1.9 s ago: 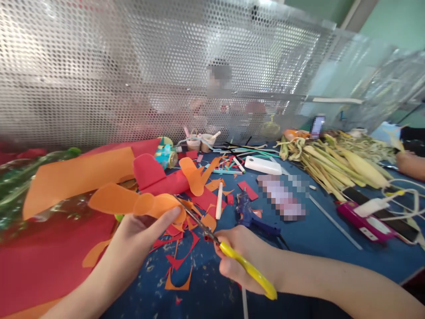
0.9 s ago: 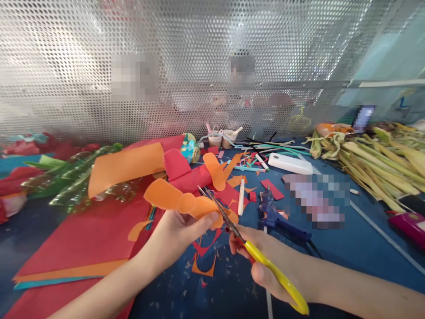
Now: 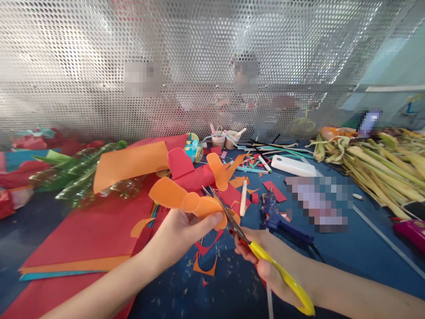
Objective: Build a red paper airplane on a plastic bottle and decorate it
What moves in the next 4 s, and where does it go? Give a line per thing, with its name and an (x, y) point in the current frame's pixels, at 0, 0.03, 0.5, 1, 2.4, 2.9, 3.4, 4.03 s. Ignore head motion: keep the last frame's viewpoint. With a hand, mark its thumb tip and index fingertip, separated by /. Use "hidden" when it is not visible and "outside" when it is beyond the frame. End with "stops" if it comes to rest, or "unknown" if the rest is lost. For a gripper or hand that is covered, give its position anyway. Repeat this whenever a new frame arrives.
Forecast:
orange paper propeller: (191, 202) (191, 202) (191, 200) (191, 197) (194, 191) (194, 191) (195, 188) (206, 201)
left hand: (222, 214)/(221, 213) (222, 214)/(221, 213) (222, 215)/(220, 212) (222, 215)/(219, 213) (217, 205)/(223, 207) (217, 204)/(223, 207) (213, 198)/(217, 205) (223, 214)/(226, 226)
right hand: (257, 268)/(239, 264) (257, 268)/(240, 264) (257, 266)/(244, 264) (253, 260)/(246, 265) (251, 259)/(259, 266) (250, 259)/(258, 266) (251, 261)/(258, 262) unknown

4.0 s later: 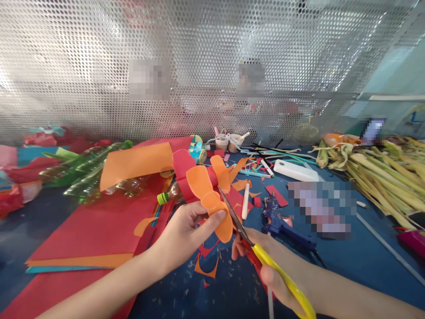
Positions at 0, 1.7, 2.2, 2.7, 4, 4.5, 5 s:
orange paper propeller: (211, 201) (212, 205) (212, 205) (212, 205) (211, 203) (213, 206) (216, 210)

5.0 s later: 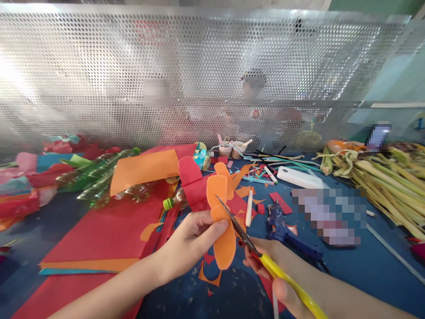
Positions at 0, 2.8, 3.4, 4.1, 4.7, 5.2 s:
orange paper propeller: (220, 215) (218, 209) (220, 210) (213, 203) (230, 215) (234, 243)
scissors with yellow and red handles: (254, 250) (259, 223) (250, 204) (238, 205) (239, 212) (239, 212)
left hand: (234, 222)/(233, 240) (230, 214)/(232, 231) (222, 205)/(224, 205) (213, 201)/(214, 197) (212, 199)/(216, 198) (183, 212)/(184, 199)
right hand: (278, 288)/(250, 275) (264, 223)/(256, 244) (246, 213)/(256, 231) (243, 225)/(240, 211) (246, 222)/(246, 223) (242, 235)/(238, 236)

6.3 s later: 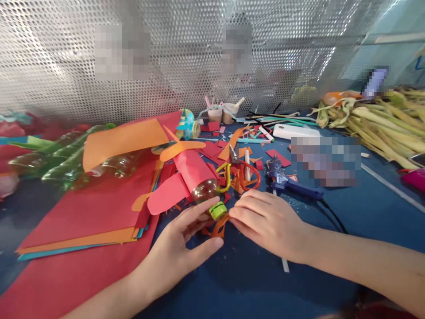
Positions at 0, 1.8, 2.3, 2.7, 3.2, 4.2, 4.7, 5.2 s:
orange paper propeller: (220, 226) (237, 234) stops
blue hot glue gun: (280, 178) hidden (305, 218) (291, 225) (304, 199) (290, 183) (290, 190) (298, 223)
left hand: (221, 238)/(219, 202) (226, 270)/(237, 244) (227, 266)/(236, 246) (228, 262)/(237, 245) (222, 250)/(226, 237) (148, 176)/(150, 177) (149, 171)/(155, 163) (213, 269)/(221, 247)

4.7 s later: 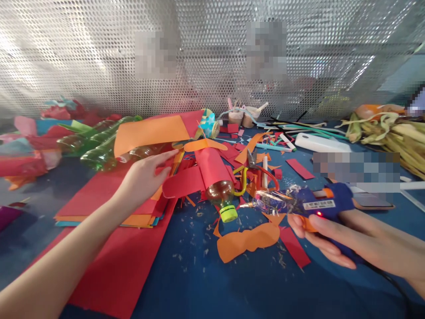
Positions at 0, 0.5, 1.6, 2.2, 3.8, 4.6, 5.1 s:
blue hot glue gun: (313, 203) (318, 237) (324, 251) (324, 251) (330, 257) (323, 246) (322, 245)
left hand: (171, 163)/(176, 156) (226, 269)/(235, 249) (243, 276)/(245, 252) (245, 274)/(246, 251) (243, 273)/(246, 250) (236, 278)/(245, 253) (237, 277)/(246, 253)
right hand: (302, 214)/(311, 243) (318, 265)/(299, 255) (318, 275)/(294, 224) (316, 270)/(294, 225) (324, 268)/(303, 233) (319, 268)/(303, 228) (315, 262)/(298, 226)

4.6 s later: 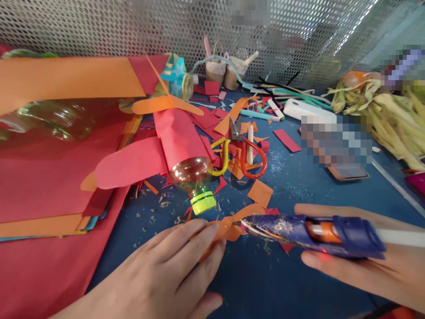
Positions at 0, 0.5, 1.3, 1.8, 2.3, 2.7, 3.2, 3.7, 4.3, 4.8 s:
plastic bottle airplane with red paper wings: (183, 144) (183, 144) (183, 144) (177, 137) (175, 131) (175, 131) (173, 130) (172, 128) (178, 134) (181, 139)
blue hot glue gun: (316, 233) (316, 233) (355, 196) (299, 307) (284, 316) hidden hidden hidden (303, 175) (307, 177)
left hand: (213, 284)/(224, 248) (214, 286)/(225, 249) (164, 232)/(201, 218) (177, 194)/(206, 184) (177, 191)/(203, 173) (178, 189)/(203, 170) (176, 191)/(203, 173) (174, 188)/(201, 170) (179, 194)/(207, 181) (181, 197)/(209, 186)
right hand: (309, 257)/(294, 213) (305, 250)/(289, 212) (309, 227)/(310, 238) (306, 260)/(283, 264) (307, 254)/(289, 263) (317, 262)/(289, 266) (325, 281)/(291, 270) (316, 255)/(292, 264) (319, 183)/(308, 175) (261, 237)/(255, 226)

